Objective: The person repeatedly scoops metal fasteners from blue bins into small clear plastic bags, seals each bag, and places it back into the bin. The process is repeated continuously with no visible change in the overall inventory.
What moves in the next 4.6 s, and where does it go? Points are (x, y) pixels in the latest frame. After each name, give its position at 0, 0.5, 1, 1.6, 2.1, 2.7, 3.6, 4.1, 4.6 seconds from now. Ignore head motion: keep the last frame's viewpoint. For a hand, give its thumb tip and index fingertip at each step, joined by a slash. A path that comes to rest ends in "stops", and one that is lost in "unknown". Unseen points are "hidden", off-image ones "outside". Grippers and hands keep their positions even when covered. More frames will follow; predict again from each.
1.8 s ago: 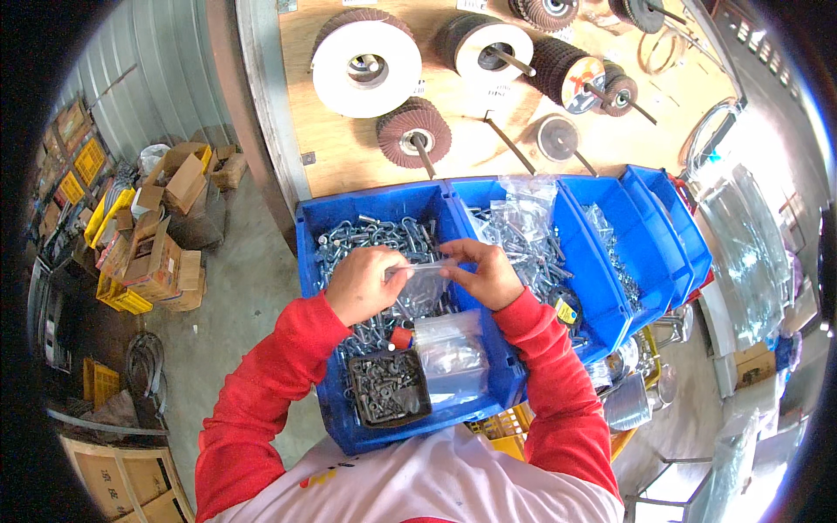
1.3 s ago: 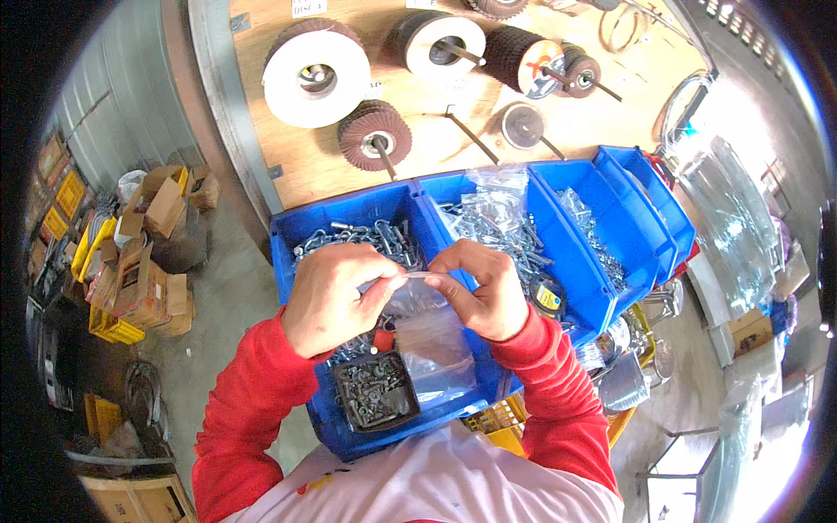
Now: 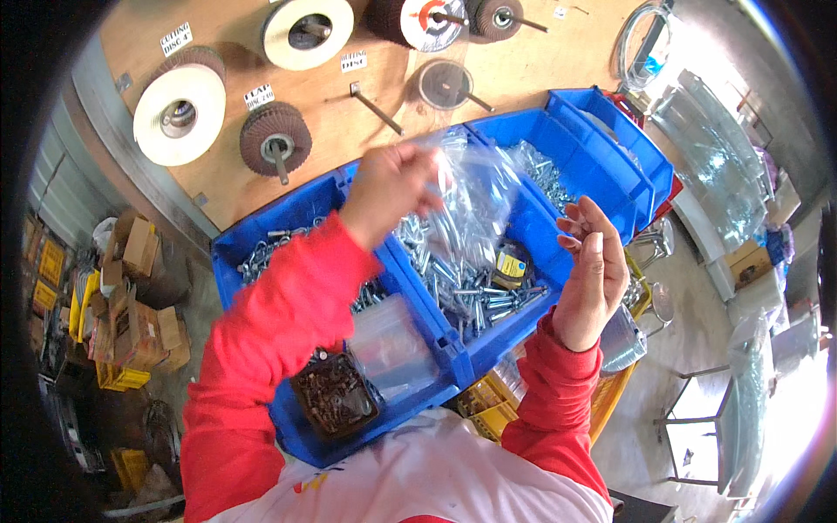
clear zip bag of fasteners: (471, 203) (425, 196) stops
clear zip bag: hidden hidden (392, 342) (390, 353) (396, 341) (390, 344) (396, 342) (388, 336) (440, 375)
left hand: (433, 157)/(439, 171) (376, 324)/(359, 313) (382, 330)/(375, 319) (383, 349)/(370, 341) (390, 357)/(403, 315) (391, 312)/(384, 316) (392, 316)/(386, 315) (375, 302)/(371, 313) (382, 305)/(390, 348)
right hand: (597, 234)/(577, 207) (502, 355)/(491, 353) (401, 395)/(403, 377) (413, 382)/(430, 357) (422, 367)/(426, 365) (415, 369)/(423, 362) (407, 373)/(413, 372) (393, 385)/(412, 365) (455, 354)/(460, 356)

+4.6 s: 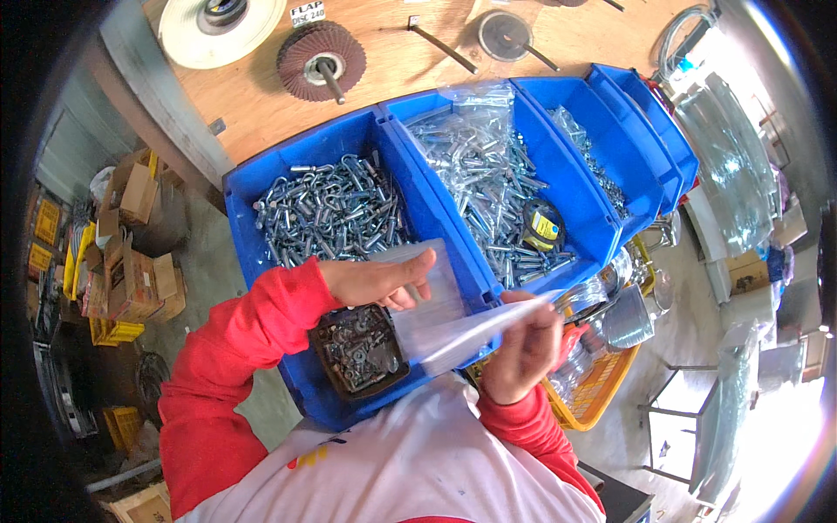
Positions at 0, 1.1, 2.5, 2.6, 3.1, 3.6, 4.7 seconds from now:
clear zip bag: (481, 332) (334, 283) (327, 243) (326, 239) (338, 243) (332, 246) (351, 236)
metal hook bolt: hidden hidden (365, 196) (365, 189) (330, 227) hidden hidden
metal hook bolt: hidden hidden hidden hidden hidden (319, 178) (343, 226)
left hand: (426, 252)/(419, 300) (358, 301)/(351, 308) (324, 248)/(326, 236) (327, 243)/(327, 231) (333, 247)/(337, 224) (320, 262)/(324, 233) (341, 244)/(337, 220)
right hand: (501, 311)/(507, 314) (360, 325)/(369, 321) (369, 202)/(364, 193) (367, 193)/(363, 183) (343, 234)/(324, 219) (324, 174)/(325, 167) (350, 227)/(365, 231)

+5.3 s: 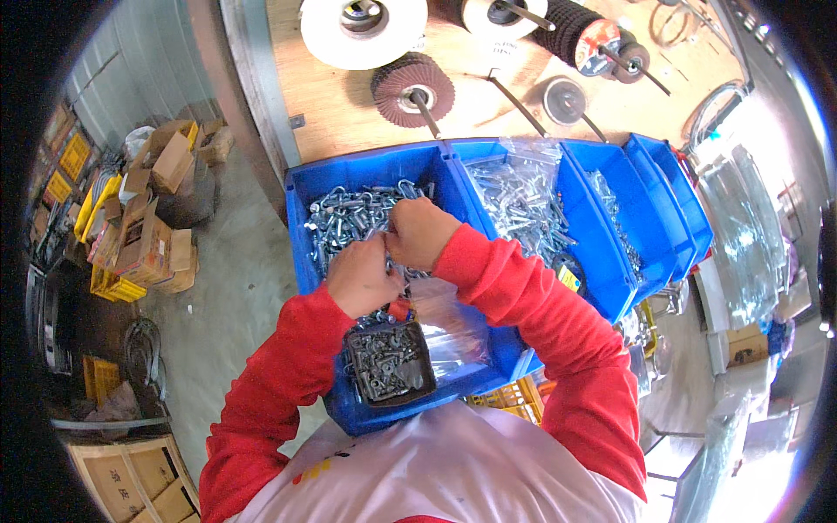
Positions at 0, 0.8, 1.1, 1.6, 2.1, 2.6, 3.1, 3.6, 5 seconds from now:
clear zip bag: (396, 268) (393, 264) (395, 255) (393, 237) (397, 260) (407, 254) (425, 253) (412, 251) (358, 247)
metal anchor bolts: hidden hidden hidden hidden (520, 311) (563, 299) (440, 235) hidden hidden
left hand: (392, 271)/(388, 249) (382, 272)/(389, 247) (395, 278)/(389, 257) (381, 230)/(401, 210) (384, 253)/(408, 234) (397, 258)/(415, 233) (413, 260)/(433, 233) (398, 261)/(420, 232) (340, 242)/(354, 213)
right hand: (383, 237)/(401, 236) (406, 255)/(418, 256) (406, 259)/(417, 260) (510, 228)/(511, 235) (519, 328)/(527, 325) (551, 305)/(558, 304) (434, 243)/(434, 232) (446, 233)/(452, 217) (652, 271)/(640, 257)

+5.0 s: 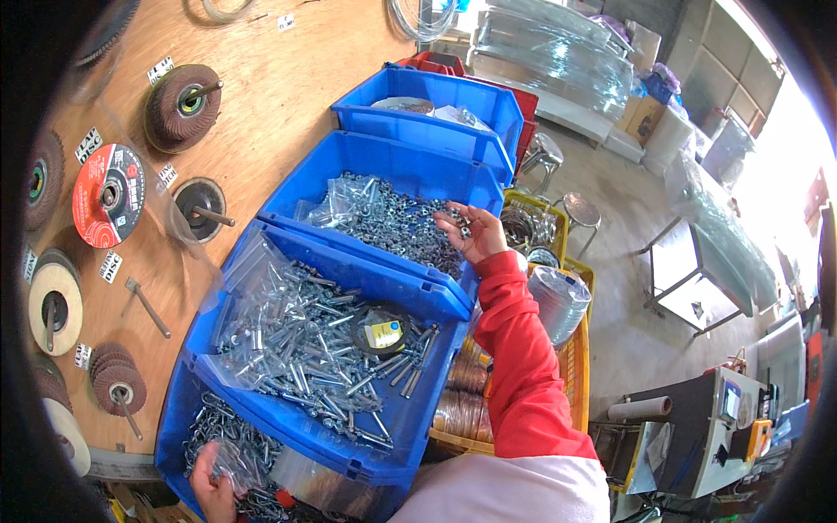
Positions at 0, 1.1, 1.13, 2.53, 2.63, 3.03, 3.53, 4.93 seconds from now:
clear zip bag: (235, 465) (239, 463) (239, 464) (258, 442) (257, 444) (256, 439) (259, 445) outside
handful of small metal nuts: (462, 225) (451, 204) (448, 204) (211, 453) (211, 450) hidden hidden hidden
left hand: (222, 477)/(209, 446) (230, 472)/(218, 442) (232, 472)/(219, 442) (248, 467)/(245, 446) (249, 466)/(244, 446) (250, 470)/(242, 438) (245, 471)/(244, 447) outside
right hand: (473, 204)/(449, 204) (448, 207)/(441, 208) (448, 208)/(437, 205) (207, 451)/(211, 447) (210, 450)/(212, 446) (198, 439)/(202, 440) (230, 433)/(211, 432) outside/(253, 522)

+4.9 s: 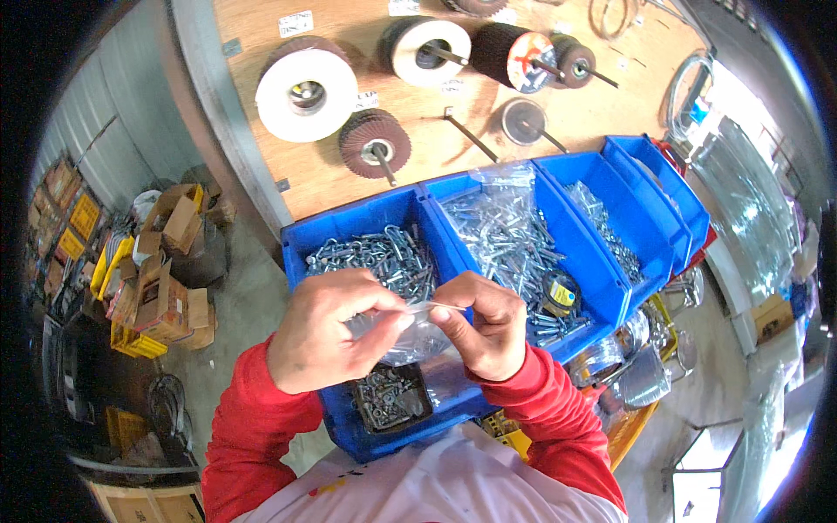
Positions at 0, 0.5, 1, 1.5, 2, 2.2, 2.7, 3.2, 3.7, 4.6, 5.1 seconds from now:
clear zip bag: (412, 333) (494, 344) (504, 220) stops
clear zip bag: hidden hidden hidden (444, 347) (448, 355) (472, 402) (487, 423) (495, 390) (462, 351) (411, 341) (407, 299)
stack of empty clear bags: (447, 373) (447, 373) (447, 373) (445, 354) (443, 351) (436, 331) stops
left hand: (398, 316)/(393, 315) (461, 328)/(447, 330) (495, 195)/(480, 217) (432, 325)/(421, 322) (431, 312)/(418, 312) (435, 309)/(419, 302) (477, 431)/(473, 409) (485, 395)/(482, 388) (432, 329)/(434, 326) (391, 345)/(385, 355) (412, 330)/(405, 334)
right hand: (433, 310)/(439, 312) (543, 332)/(539, 334) (537, 197)/(539, 207) (489, 377)/(496, 358) (478, 368)/(495, 339) (500, 378)/(510, 356) (561, 376)/(546, 370) (547, 392)/(535, 354) (487, 329)/(492, 331) (424, 341)/(433, 354) (422, 344)/(418, 341)

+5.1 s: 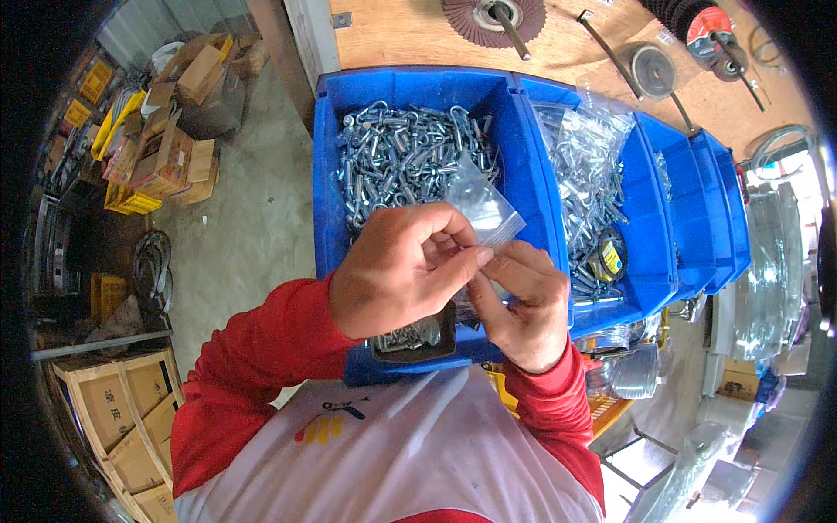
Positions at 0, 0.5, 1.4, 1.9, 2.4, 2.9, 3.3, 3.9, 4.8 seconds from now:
clear zip bag: (480, 209) (472, 225) (398, 204) (417, 229) (411, 226) (419, 216) (421, 206) (438, 215) (433, 211)
bunch of metal hook bolts: hidden hidden hidden hidden (422, 166) (496, 128) (441, 213) (468, 180) (432, 215)
left hand: (477, 253)/(464, 255) (471, 239)/(463, 238) (353, 205)/(383, 181) (403, 235)/(409, 222) (406, 234)/(412, 219) (411, 224)/(415, 212) (422, 227)/(420, 210) (423, 230)/(431, 208) (413, 223)/(438, 177)
right hand: (479, 273)/(476, 269) (481, 253)/(485, 256) (439, 207)/(443, 207) (444, 180)/(429, 166) (433, 182)/(421, 166) (484, 126)/(471, 129) (427, 223)/(421, 205) (472, 156)/(444, 158) (452, 223)/(462, 241)

